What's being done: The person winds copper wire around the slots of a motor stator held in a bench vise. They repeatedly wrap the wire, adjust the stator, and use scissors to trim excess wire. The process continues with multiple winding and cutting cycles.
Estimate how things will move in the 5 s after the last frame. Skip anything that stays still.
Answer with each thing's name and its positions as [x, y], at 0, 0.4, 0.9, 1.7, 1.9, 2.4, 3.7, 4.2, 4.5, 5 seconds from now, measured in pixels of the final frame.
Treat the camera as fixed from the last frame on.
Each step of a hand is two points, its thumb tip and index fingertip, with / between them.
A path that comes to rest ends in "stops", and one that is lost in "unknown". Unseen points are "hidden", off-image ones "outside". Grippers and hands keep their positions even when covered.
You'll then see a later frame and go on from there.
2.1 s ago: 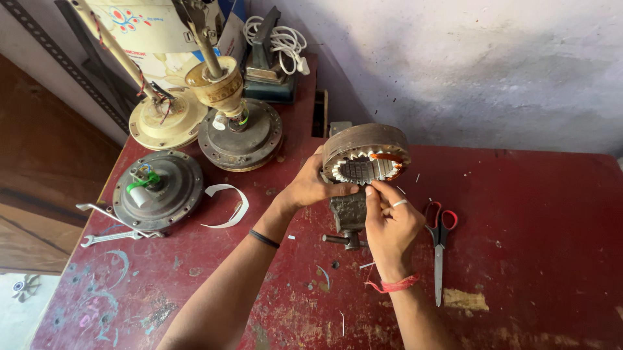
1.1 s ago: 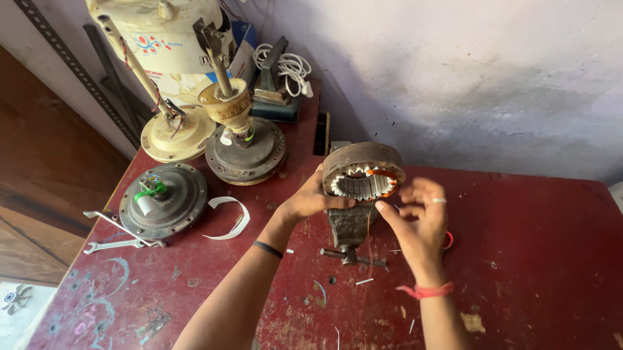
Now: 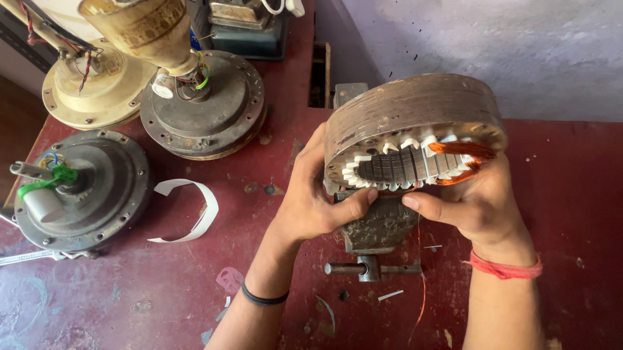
scissors with red and black handles: [511, 299] [511, 299] [511, 299] [511, 299] [511, 299] [511, 299] [511, 299] [511, 299] [511, 299] [501, 279]
thin copper wire strand: [421, 258] [430, 270] [424, 279] [442, 260] [443, 264] [428, 253] [426, 263] [417, 260] [420, 272] [420, 272]
left hand: [375, 198]/[370, 141] [381, 196]/[379, 143] [381, 191]/[380, 138] [381, 194]/[381, 137] [382, 195]/[382, 134] [383, 194]/[384, 138] [379, 191]/[377, 113] [376, 192]/[374, 113] [379, 189]/[378, 119] [381, 189]/[382, 127]
right hand: [415, 201]/[425, 127] [418, 198]/[428, 133] [413, 201]/[423, 120] [435, 204]/[464, 181] [440, 205]/[444, 198] outside [418, 191]/[427, 120] [427, 195]/[427, 109] [531, 202]/[551, 174] [492, 296]/[496, 290]

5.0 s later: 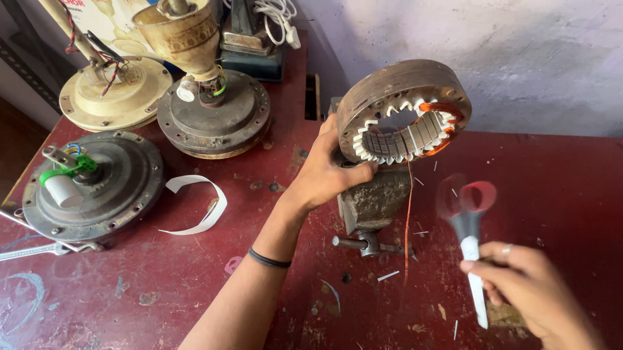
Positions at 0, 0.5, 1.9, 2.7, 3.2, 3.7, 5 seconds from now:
scissors with red and black handles: [469, 245] [512, 112] [481, 124] [478, 134] [471, 130] hidden [439, 47]
left hand: [372, 168]/[370, 121] [375, 167]/[373, 123] [373, 163]/[370, 117] [370, 165]/[370, 119] [368, 166]/[366, 108] [370, 169]/[371, 120] [387, 175]/[374, 121]
right hand: [465, 271]/[468, 266] [466, 130]/[461, 125] [439, 145]/[436, 138] [454, 152]/[449, 141] [442, 148]/[436, 142] unknown

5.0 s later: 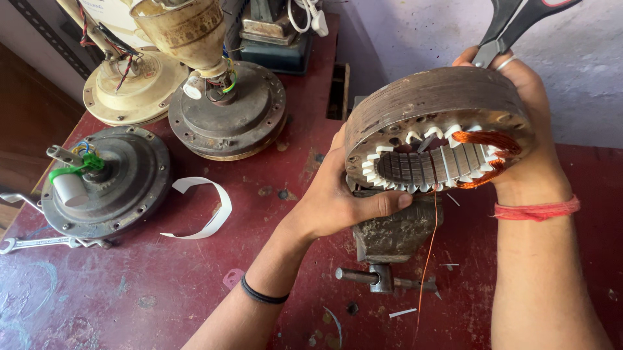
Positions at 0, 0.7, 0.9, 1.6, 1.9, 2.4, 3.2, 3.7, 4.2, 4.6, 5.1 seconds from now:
scissors with red and black handles: [489, 51] [478, 53] [465, 51] [461, 49] [467, 46] [464, 49] [449, 54] [467, 47] [476, 56] [538, 135] [505, 326]
left hand: [406, 204]/[397, 134] [408, 204]/[401, 142] [407, 203]/[399, 137] [408, 202]/[402, 137] [406, 203]/[403, 144] [409, 205]/[403, 143] [399, 201]/[401, 143] [393, 204]/[381, 117] [392, 206]/[389, 123] [385, 201]/[375, 118] [384, 200]/[371, 131]
right hand: [479, 66]/[468, 71] [494, 64]/[471, 78] [482, 63]/[444, 69] [478, 68]/[434, 57] [478, 67]/[436, 56] [479, 68]/[438, 57] [477, 80]/[440, 70] [472, 71]/[431, 63] [468, 74]/[444, 76] [505, 157]/[495, 157] [510, 287]/[537, 263]

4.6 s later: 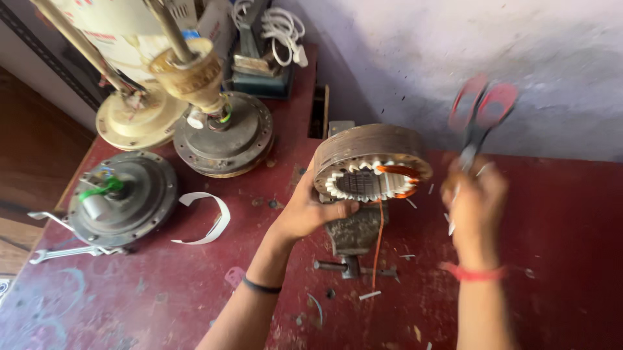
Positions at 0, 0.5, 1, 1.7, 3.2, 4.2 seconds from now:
scissors with red and black handles: [469, 153] [458, 307] stops
thin copper wire strand: [377, 251] [377, 251] [381, 272] [384, 284] [376, 294] [369, 293]
left hand: [355, 209]/[345, 142] [354, 207]/[344, 151] [353, 206]/[344, 156] [350, 205]/[345, 158] [349, 198]/[347, 162] [348, 199]/[341, 150]
right hand: [451, 168]/[445, 168] [459, 272]/[482, 252] [373, 206]/[392, 150] [377, 205]/[390, 151] [406, 274]/[410, 259] [376, 200]/[396, 143]

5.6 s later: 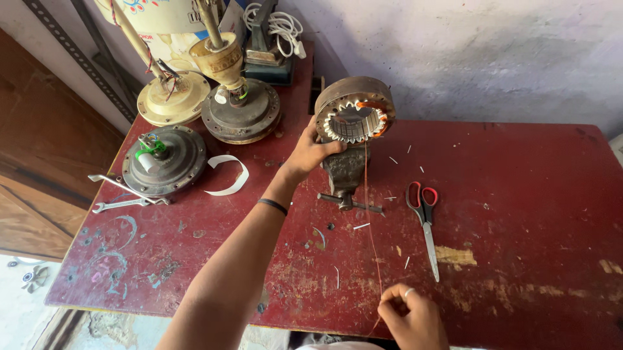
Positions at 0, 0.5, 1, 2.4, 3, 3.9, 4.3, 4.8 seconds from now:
thin copper wire strand: [370, 228] [358, 209] [357, 233] [370, 219] [370, 162] [373, 219] [370, 220] [371, 149]
left hand: [343, 146]/[341, 117] [323, 170]/[326, 150] [358, 184]/[364, 170] [320, 64]/[349, 97] [345, 75]/[364, 102] [319, 80]/[347, 107] [312, 115]/[335, 118] [351, 141]/[352, 127]
right hand: [379, 302]/[383, 300] [350, 225]/[374, 199] [353, 265]/[350, 257] [372, 126]/[375, 135] [367, 186]/[360, 187] [368, 152]/[364, 157] [363, 157]/[368, 154] [365, 156]/[372, 154]

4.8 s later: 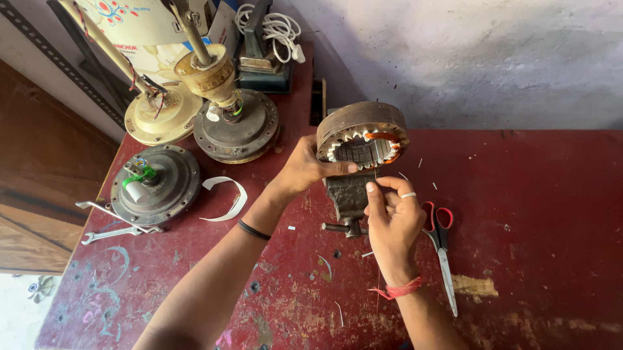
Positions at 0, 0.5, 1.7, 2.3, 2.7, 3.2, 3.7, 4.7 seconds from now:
thin copper wire strand: [376, 179] [372, 181] [372, 175] [375, 242] [372, 235] [378, 241] [377, 178] [375, 238]
left hand: [353, 170]/[353, 151] [354, 174]/[353, 147] [351, 175]/[344, 129] stops
right hand: [370, 186]/[377, 183] [368, 188]/[374, 184] [367, 178]/[373, 178] [361, 173]/[398, 136] [357, 173]/[371, 127] [362, 173]/[382, 131] [377, 184]/[379, 187] [367, 168]/[375, 132]

